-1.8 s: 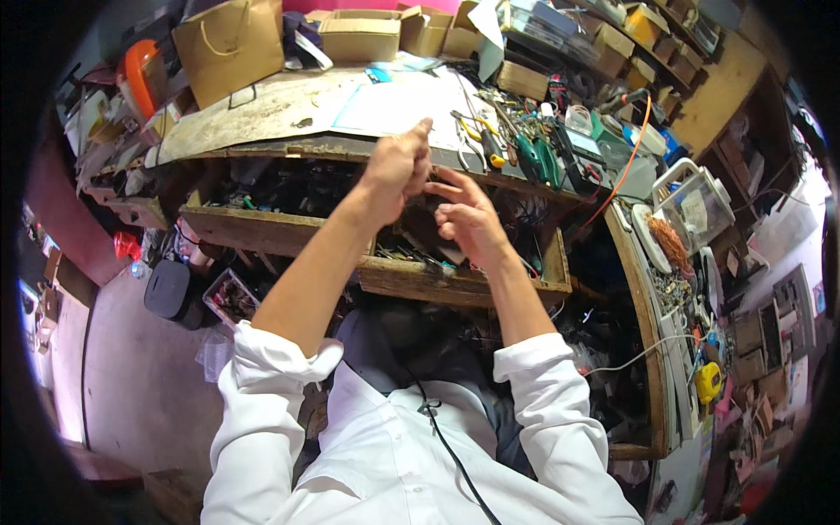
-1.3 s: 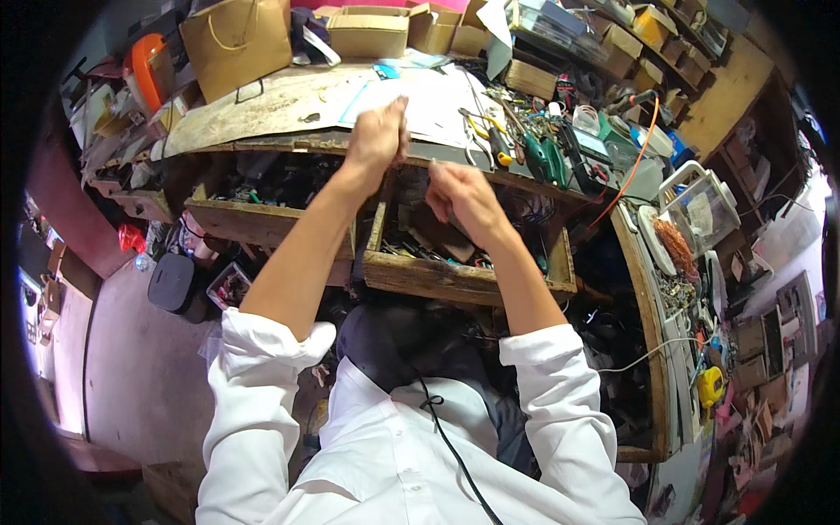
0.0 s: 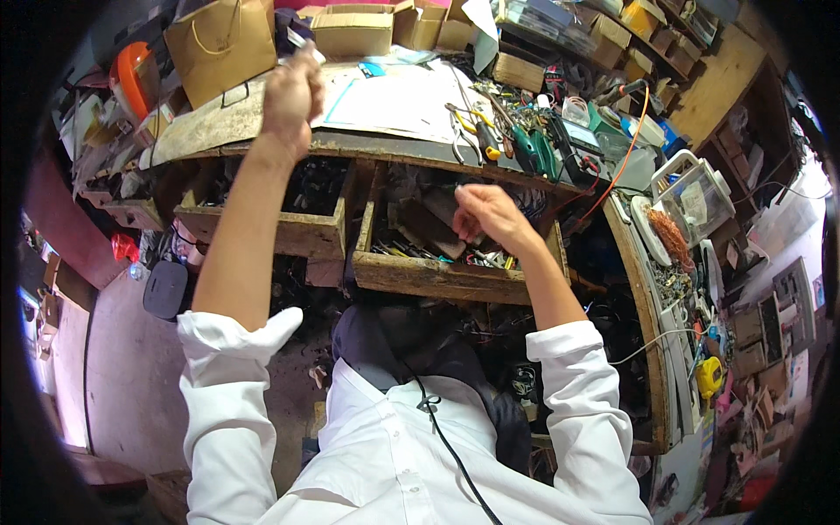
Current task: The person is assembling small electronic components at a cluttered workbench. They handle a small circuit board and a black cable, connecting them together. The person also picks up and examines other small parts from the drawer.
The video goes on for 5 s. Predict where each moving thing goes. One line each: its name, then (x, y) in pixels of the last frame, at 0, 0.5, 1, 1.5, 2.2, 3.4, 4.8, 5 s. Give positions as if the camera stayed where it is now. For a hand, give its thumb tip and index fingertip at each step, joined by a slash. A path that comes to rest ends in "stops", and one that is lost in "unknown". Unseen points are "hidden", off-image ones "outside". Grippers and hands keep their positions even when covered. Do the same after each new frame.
left hand: (313, 54)/(317, 75) (441, 162)/(434, 196) (415, 159)/(426, 181) (399, 119)/(403, 144) (404, 126)/(396, 155) (387, 38)/(386, 71) (405, 132)/(408, 164) (445, 174)/(438, 213)
right hand: (459, 187)/(464, 216) (492, 108)/(476, 127) (408, 221)/(413, 214) (407, 237)/(397, 237) (432, 200)/(420, 193) (426, 207)/(439, 235) (437, 155)/(446, 192) (465, 123)/(461, 152)

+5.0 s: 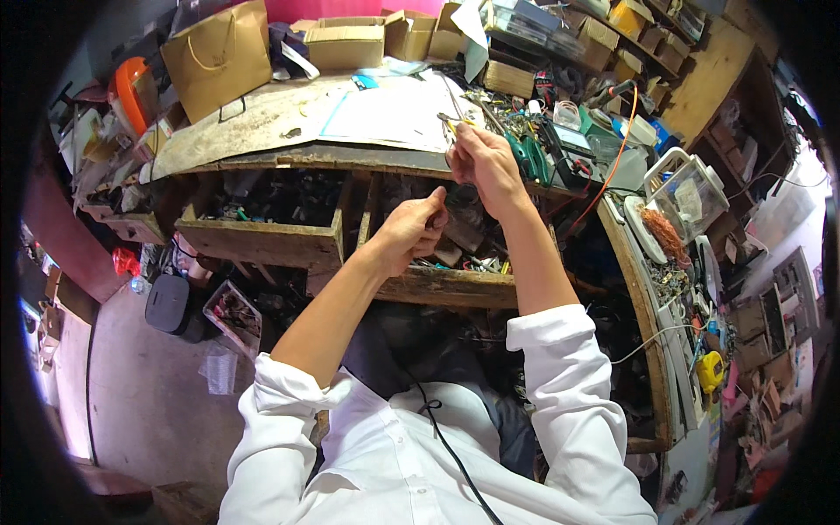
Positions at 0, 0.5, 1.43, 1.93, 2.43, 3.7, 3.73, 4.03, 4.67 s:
thin copper wire bundle: (442, 218) (437, 219) (427, 221) (411, 237) (413, 225) hidden hidden hidden hidden
left hand: (439, 183)/(433, 222) (414, 175)/(413, 206) (430, 218)/(435, 232) (418, 223)/(423, 228) (386, 189)/(395, 185) (363, 111)/(379, 139) (374, 124)/(390, 150) (425, 148)/(425, 176) (371, 67)/(385, 92)
right hand: (456, 132)/(453, 161) (416, 206)/(416, 193) (432, 195)/(429, 188) (428, 222)/(422, 208) (435, 207)/(437, 199) (437, 187)/(441, 209) (435, 175)/(438, 199) (461, 139)/(452, 147) (421, 210)/(425, 231)

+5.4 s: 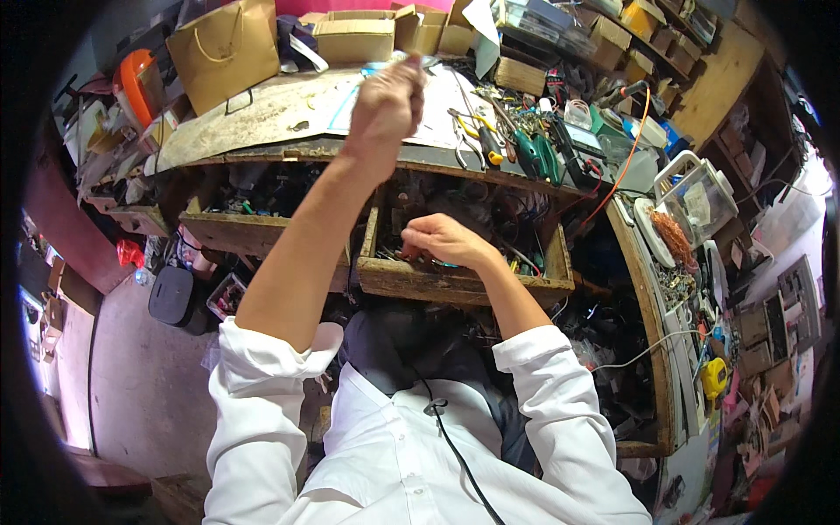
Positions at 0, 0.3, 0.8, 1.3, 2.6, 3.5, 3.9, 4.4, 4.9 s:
thin copper wire bundle: hidden hidden hidden hidden hidden (415, 223) (405, 223) (404, 237) hidden
small cylindrical coil core: hidden hidden hidden hidden (462, 224) (473, 233) (468, 246) (476, 238) (460, 235)
left hand: (413, 56)/(424, 85) (413, 155)/(430, 176) (370, 92)/(378, 118) (425, 132)/(425, 160) (416, 138)/(414, 170) (423, 233)/(415, 241) (417, 228)/(410, 238) (404, 244)/(396, 246) (403, 224)/(395, 224)
right hand: (405, 233)/(411, 248) (426, 150)/(429, 183) (422, 225)/(433, 247) (436, 213)/(425, 194) (463, 231)/(464, 236) (498, 224)/(483, 229) (471, 227)/(461, 224) (453, 242)/(457, 221) (446, 248)/(450, 229)

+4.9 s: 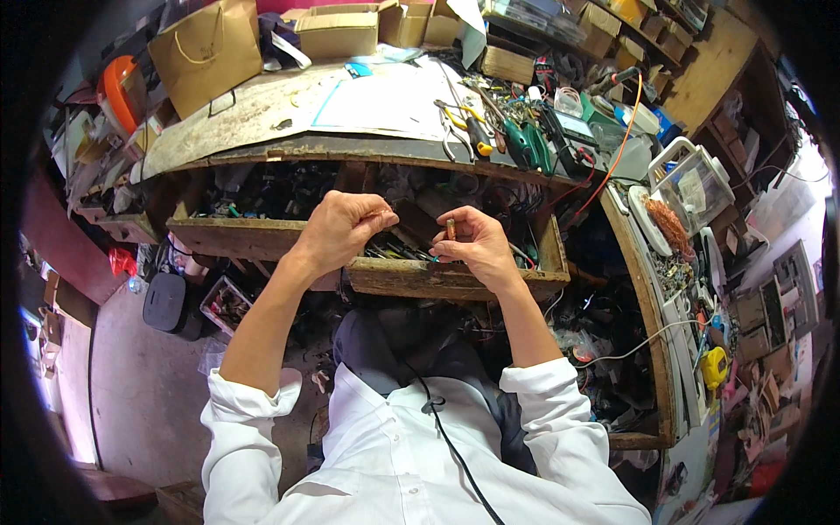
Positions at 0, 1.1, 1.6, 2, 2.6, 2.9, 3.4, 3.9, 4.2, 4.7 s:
thin copper wire bundle: hidden hidden hidden hidden (399, 228) (402, 220) (389, 224) (398, 231) (377, 192) (383, 194)
small cylindrical coil core: (450, 230) (431, 234) (457, 226) (458, 223) (470, 207) (471, 201) (481, 197) (486, 186) (465, 203) (409, 220)
left hand: (391, 220)/(383, 221) (422, 243)/(421, 242) (415, 251)/(414, 249) (415, 257)/(411, 255) (400, 236)/(398, 226) (400, 232)/(393, 221) (402, 240)/(398, 231) (399, 235)/(394, 231) (396, 197)/(400, 215) (398, 196)/(404, 216)
right hand: (437, 243)/(440, 223) (443, 216)/(432, 219) (444, 229)/(443, 220) (442, 228)/(443, 219) (453, 212)/(457, 207) (454, 205)/(458, 201) (466, 199)/(469, 197) (467, 185)/(471, 183) (447, 208)/(449, 207) (400, 225)/(400, 222)

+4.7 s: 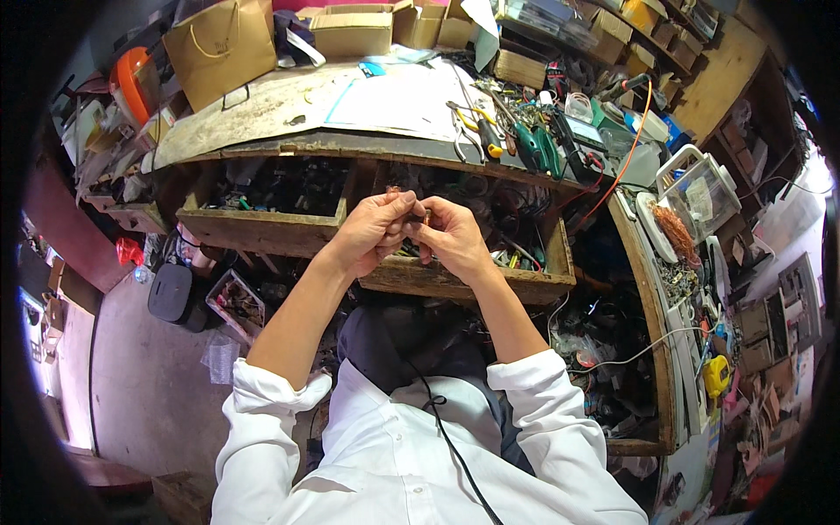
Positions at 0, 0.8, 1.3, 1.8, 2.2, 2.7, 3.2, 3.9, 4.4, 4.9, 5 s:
thin copper wire bundle: (394, 192) (380, 183) (384, 180) (345, 176) hidden hidden hidden hidden hidden hidden hidden
small cylindrical coil core: (419, 218) (437, 212) (452, 220) (441, 229) (420, 250) (405, 266) (399, 275) (417, 271) stops
left hand: (408, 194)/(414, 214) (397, 186)/(394, 210) (400, 180)/(397, 203) (358, 171)/(369, 196) (385, 244)/(384, 238) (397, 273)/(399, 260) (384, 277)/(384, 275) (362, 265)/(365, 269) (307, 235)/(318, 241) (332, 247)/(336, 259) (368, 266)/(364, 265)
right hand: (409, 223)/(410, 220) (438, 215)/(447, 215) (440, 223)/(444, 219) (455, 217)/(436, 220) (431, 251)/(425, 242) (415, 273)/(418, 262) (411, 284)/(415, 273) (424, 275)/(428, 263) (427, 279)/(428, 267) (434, 270)/(432, 263) (434, 274)/(432, 269)

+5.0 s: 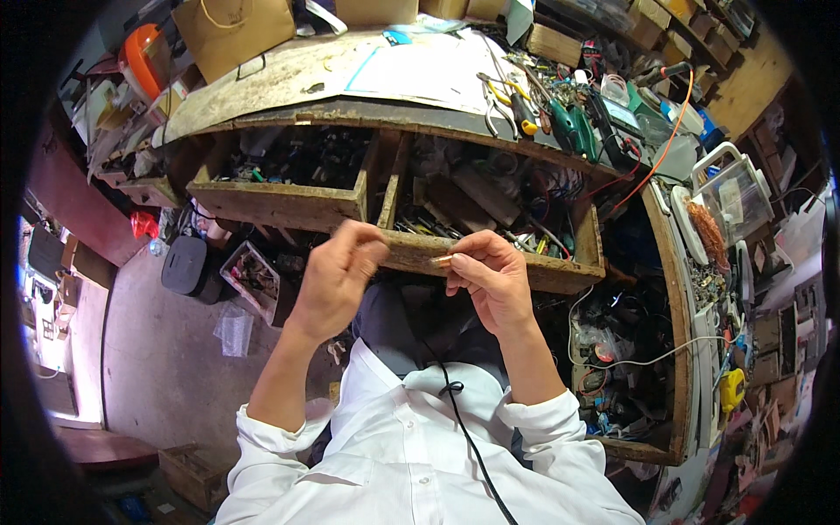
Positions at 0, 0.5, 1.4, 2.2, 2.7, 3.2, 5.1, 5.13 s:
small cylindrical coil core: (444, 260) (448, 245) (472, 234) (451, 222) (447, 232) (380, 300) (373, 328) (373, 328)
left hand: (386, 247)/(382, 244) (372, 254)/(364, 249) (254, 235)/(253, 246) (279, 295)/(279, 306) (234, 275)/(237, 288) (137, 248)/(155, 253) (373, 330)/(374, 306) (374, 333)/(375, 311)
right hand: (459, 258)/(457, 252) (459, 245)/(456, 245) (486, 233)/(485, 226) (467, 229)/(468, 235) (457, 213)/(445, 223) (383, 274)/(370, 282) (381, 327)/(375, 325) (380, 326)/(375, 324)

